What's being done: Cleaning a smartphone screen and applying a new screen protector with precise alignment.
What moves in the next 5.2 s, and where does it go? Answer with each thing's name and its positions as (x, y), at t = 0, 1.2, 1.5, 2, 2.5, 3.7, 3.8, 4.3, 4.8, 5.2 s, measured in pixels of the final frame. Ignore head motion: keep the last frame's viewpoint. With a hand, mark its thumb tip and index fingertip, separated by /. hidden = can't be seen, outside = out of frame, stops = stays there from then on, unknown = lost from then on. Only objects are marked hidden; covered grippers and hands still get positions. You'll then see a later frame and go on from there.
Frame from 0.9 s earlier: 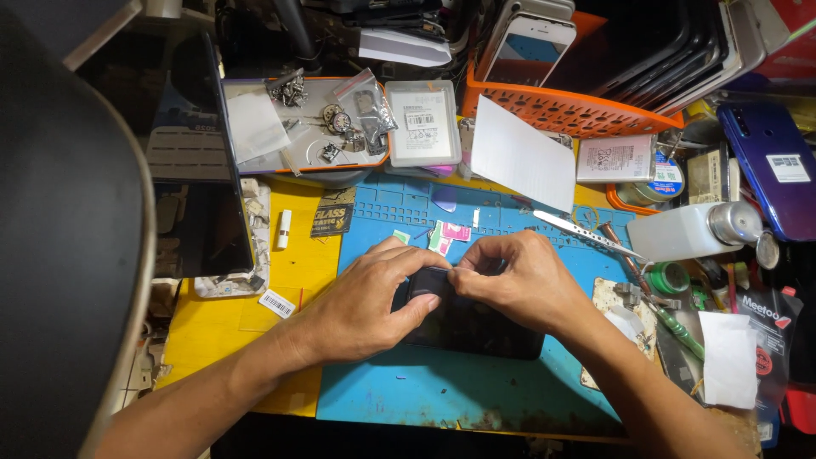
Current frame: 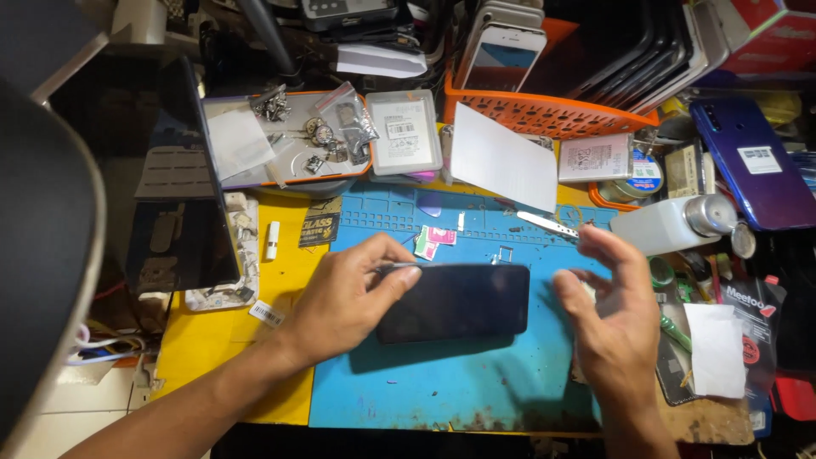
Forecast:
black smartphone: (453, 302) (447, 260) (447, 261) (447, 261) (443, 256) (457, 270) (459, 272) (462, 275) (439, 248) (428, 245)
left hand: (416, 277)/(414, 276) (457, 265)/(460, 261) (458, 267)/(460, 259) (459, 264)/(461, 258) (457, 264)/(462, 257) (470, 284)/(477, 260) (471, 288)/(477, 267) (476, 294)/(482, 271) (453, 255)/(459, 251) (464, 274)/(466, 248)
right hand: (541, 281)/(561, 236) (512, 260)/(489, 251) (510, 259)/(487, 250) (513, 258)/(491, 253) (491, 273)/(484, 258) (500, 267)/(494, 273) (501, 265)/(496, 275) (502, 255)/(508, 283) (486, 288)/(499, 266) (532, 269)/(509, 260)

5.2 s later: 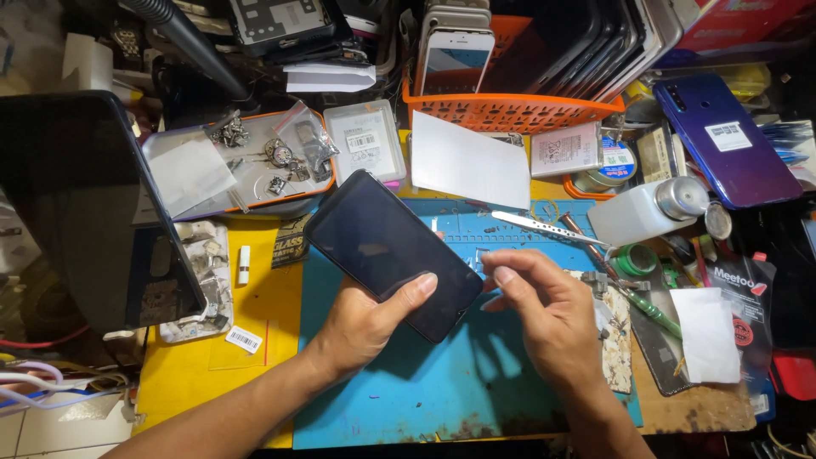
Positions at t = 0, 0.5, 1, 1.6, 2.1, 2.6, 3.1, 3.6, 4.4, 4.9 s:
left hand: (430, 282)/(434, 255) (427, 278)/(433, 264) (426, 281)/(430, 258) (412, 261)/(417, 235) (411, 264)/(419, 246) (408, 265)/(415, 242) (425, 282)/(438, 263) (433, 289)/(449, 262) (412, 265)/(416, 244) (419, 277)/(428, 260)
right hand: (500, 270)/(478, 262) (489, 276)/(468, 275) (490, 273)/(477, 276) (441, 310)/(458, 252) (454, 294)/(461, 262) (480, 279)/(464, 254) (482, 285)/(472, 280) (476, 276)/(473, 289) (474, 291)/(461, 261) (477, 282)/(469, 265)

